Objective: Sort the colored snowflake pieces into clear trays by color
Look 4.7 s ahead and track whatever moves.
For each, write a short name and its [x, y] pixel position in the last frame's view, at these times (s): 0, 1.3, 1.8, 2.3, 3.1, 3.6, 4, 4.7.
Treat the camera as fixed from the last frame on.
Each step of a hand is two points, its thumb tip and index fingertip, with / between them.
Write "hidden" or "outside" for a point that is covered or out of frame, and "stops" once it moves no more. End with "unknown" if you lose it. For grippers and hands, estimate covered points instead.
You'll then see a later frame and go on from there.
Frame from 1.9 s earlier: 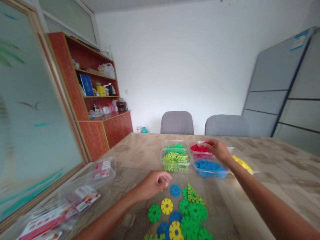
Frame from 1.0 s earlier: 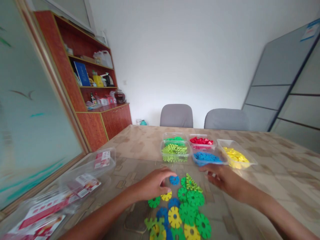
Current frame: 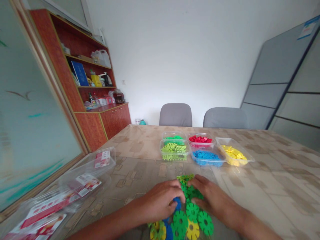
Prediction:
bunch of green snowflake discs: [195, 211] [197, 213] [199, 216] [197, 207] [201, 190] [187, 191] [186, 190] [169, 142]
left hand: [176, 204]/[184, 209] [183, 198]/[180, 195] [181, 199]/[181, 189] [177, 198]/[179, 193] [172, 226]/[181, 214] [179, 197]/[181, 185] [178, 196]/[179, 189] [171, 142]/[170, 141]
right hand: [196, 201]/[188, 193] outside/[204, 217] [214, 224]/[206, 219] [205, 210]/[200, 204] [200, 193]/[202, 191] [188, 195]/[189, 194] [190, 192]/[190, 190] [197, 170]/[196, 172]

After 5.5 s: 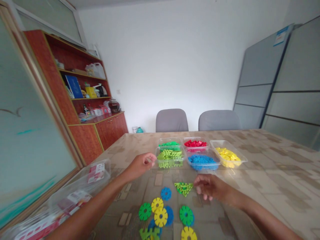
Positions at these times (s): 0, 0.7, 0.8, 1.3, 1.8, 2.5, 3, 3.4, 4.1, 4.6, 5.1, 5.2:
lime green triangular piece: [183, 189] [193, 187] [193, 188] [197, 189] [186, 190] [176, 207] [173, 198] [180, 152] [175, 154] [171, 154] hidden hidden
lime green notched piece: [150, 234] [150, 234] [150, 234] [151, 239] [164, 212] [172, 208] [168, 200] [179, 152] [174, 155] [170, 154] hidden hidden
left hand: [158, 164]/[158, 161] [154, 209]/[161, 204] [156, 205]/[163, 199] outside/[162, 228] [159, 214]/[161, 207] [172, 209]/[173, 202] [169, 190]/[167, 189] [163, 185]/[163, 180] [160, 185]/[161, 180] [160, 183]/[161, 182] stops
right hand: [195, 192]/[196, 190] [196, 188]/[198, 193] [198, 184]/[202, 194] [199, 184]/[209, 192] [190, 191]/[197, 198] [180, 204]/[183, 210] [180, 198]/[181, 200] [179, 153]/[180, 153] [176, 156]/[178, 156] [175, 157]/[175, 153] [175, 155]/[177, 158] [173, 157]/[175, 162]

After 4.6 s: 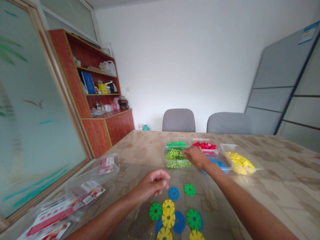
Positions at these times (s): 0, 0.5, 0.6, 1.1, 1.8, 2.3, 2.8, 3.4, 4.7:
green snowflake disc: [155, 211] [155, 211] [155, 211] [155, 211] [155, 211] [157, 210] [157, 228] outside outside
green snowflake disc: [190, 190] [190, 190] [190, 190] [190, 190] [190, 190] [190, 188] [197, 190] [194, 235] [218, 224]
green snowflake disc: [194, 219] [194, 219] [194, 219] [194, 219] [194, 219] [194, 219] [194, 219] [196, 220] [205, 229]
left hand: [168, 182]/[168, 180] [169, 183]/[168, 182] [169, 183]/[168, 182] [169, 182]/[168, 181] [156, 202]/[162, 190] [153, 215]/[157, 203] [162, 236]/[160, 222] outside/[164, 237] outside/[161, 237]
right hand: [183, 157]/[183, 153] [183, 155]/[185, 158] [181, 157]/[183, 162] [178, 154]/[179, 160] [187, 153]/[182, 154] [190, 191]/[188, 186] [197, 199]/[192, 192] [204, 239]/[190, 218] [224, 229]/[210, 226]

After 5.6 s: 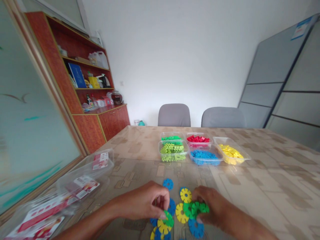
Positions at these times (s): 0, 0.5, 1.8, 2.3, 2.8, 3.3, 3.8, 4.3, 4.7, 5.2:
green snowflake disc: [168, 219] [171, 217] [184, 144] hidden hidden hidden hidden hidden hidden hidden
green snowflake disc: [201, 209] [195, 211] [185, 145] hidden hidden hidden hidden hidden hidden hidden
green snowflake disc: [190, 209] [190, 212] [184, 143] hidden hidden hidden hidden hidden hidden hidden
yellow snowflake disc: [162, 195] [162, 195] [162, 195] [162, 195] [161, 195] [162, 198] [159, 188] [164, 223] [162, 224] [171, 197]
yellow snowflake disc: [163, 205] [163, 205] [163, 205] [163, 205] [163, 205] [162, 199] [160, 188] [164, 223] [162, 225] [171, 197]
yellow snowflake disc: [164, 226] [164, 226] [164, 226] [164, 226] [164, 226] [164, 226] [164, 226] [156, 230] [158, 224] [169, 197]
yellow snowflake disc: [186, 195] [186, 195] [186, 195] [186, 195] [179, 193] [186, 197] [187, 212] [184, 221] [184, 225] [172, 197]
yellow snowflake disc: [182, 213] [182, 213] [182, 213] [182, 213] [182, 213] [182, 213] [182, 213] [183, 218] [184, 225] [172, 197]
left hand: [166, 223]/[166, 215] [168, 220]/[168, 212] [171, 188]/[169, 185] [159, 174]/[158, 175] [160, 206]/[162, 188] [164, 200]/[162, 192] [161, 188]/[164, 182] [165, 234]/[174, 221] outside/[166, 215] [173, 208]/[166, 192]
right hand: [204, 221]/[194, 207] [202, 223]/[193, 208] [181, 136]/[180, 135] [178, 137]/[177, 136] [182, 200]/[179, 190] [191, 197]/[189, 197] [193, 211]/[184, 211] [195, 237]/[182, 214] [194, 234]/[187, 220] [172, 201]/[177, 192]

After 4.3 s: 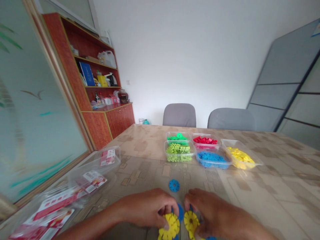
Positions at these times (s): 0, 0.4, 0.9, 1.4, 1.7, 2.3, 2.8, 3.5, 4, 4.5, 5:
yellow snowflake disc: [171, 224] [168, 225] [178, 198] [185, 196] [190, 189] [190, 191] [184, 198] [236, 149] hidden hidden hidden
yellow snowflake disc: [171, 225] [168, 226] [179, 199] [185, 196] [190, 189] [190, 191] [183, 197] [236, 149] hidden hidden hidden
yellow snowflake disc: [166, 232] [168, 226] [179, 199] [185, 196] [190, 189] [190, 190] [183, 197] [236, 149] hidden hidden hidden
yellow snowflake disc: [192, 225] [193, 229] [181, 199] [186, 197] [191, 190] [191, 191] [185, 198] [237, 149] hidden hidden hidden
yellow snowflake disc: [190, 221] [192, 228] [180, 199] [186, 196] [190, 189] [191, 191] [185, 198] [237, 149] hidden hidden hidden
yellow snowflake disc: [161, 235] [161, 235] [161, 235] [161, 235] [165, 229] [170, 226] [181, 197] [236, 149] hidden hidden hidden
blue snowflake disc: [174, 185] [174, 185] [174, 185] [174, 185] [174, 185] [174, 185] [174, 185] [174, 185] [174, 185] [170, 187] [161, 192]
blue snowflake disc: [195, 206] [195, 206] [195, 206] [195, 206] [195, 206] [195, 206] [195, 206] [195, 206] [195, 206] [196, 204] [208, 232]
left hand: [172, 236]/[180, 223] outside/[173, 217] [181, 210]/[173, 193] outside/[173, 227] outside/[172, 228] [167, 236]/[173, 222] [179, 193]/[174, 189] [175, 188]/[174, 185] [170, 193]/[176, 179] [172, 195]/[175, 187] [162, 201]/[164, 189]
right hand: outside/[188, 216] [202, 239]/[195, 223] [180, 202]/[184, 194] [187, 201]/[188, 197] [191, 193]/[193, 190] [191, 192]/[193, 190] [184, 204]/[183, 195] [240, 150]/[242, 149] [206, 191]/[202, 187] [201, 209]/[193, 201] outside/[200, 228]

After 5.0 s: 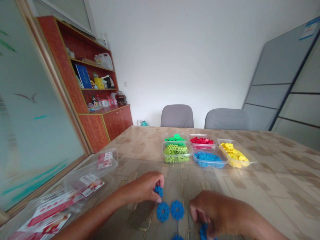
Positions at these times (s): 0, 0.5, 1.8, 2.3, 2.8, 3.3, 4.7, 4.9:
blue snowflake disc: [158, 193] [160, 222] [165, 227] [166, 212] [169, 200] [178, 177] hidden hidden
blue snowflake disc: [163, 212] [164, 210] [165, 227] [166, 212] [168, 200] [177, 177] hidden hidden
blue snowflake disc: [177, 210] [177, 210] [166, 228] [167, 212] [170, 200] [178, 177] hidden hidden
blue snowflake disc: [203, 230] [204, 232] [193, 239] [191, 238] [190, 238] [215, 154] hidden hidden
blue snowflake disc: [205, 233] [205, 233] [193, 239] [192, 238] [190, 238] [214, 154] hidden hidden
blue snowflake disc: [178, 237] [178, 237] hidden hidden [188, 238] [214, 154] hidden hidden
left hand: [159, 202]/[162, 190] [165, 229]/[170, 208] outside/[167, 224] [162, 220]/[165, 209] [164, 206]/[166, 200] [178, 179]/[175, 176] [128, 164]/[133, 152] [116, 166]/[120, 153]
right hand: [211, 239]/[197, 227] outside/[200, 232] outside unknown

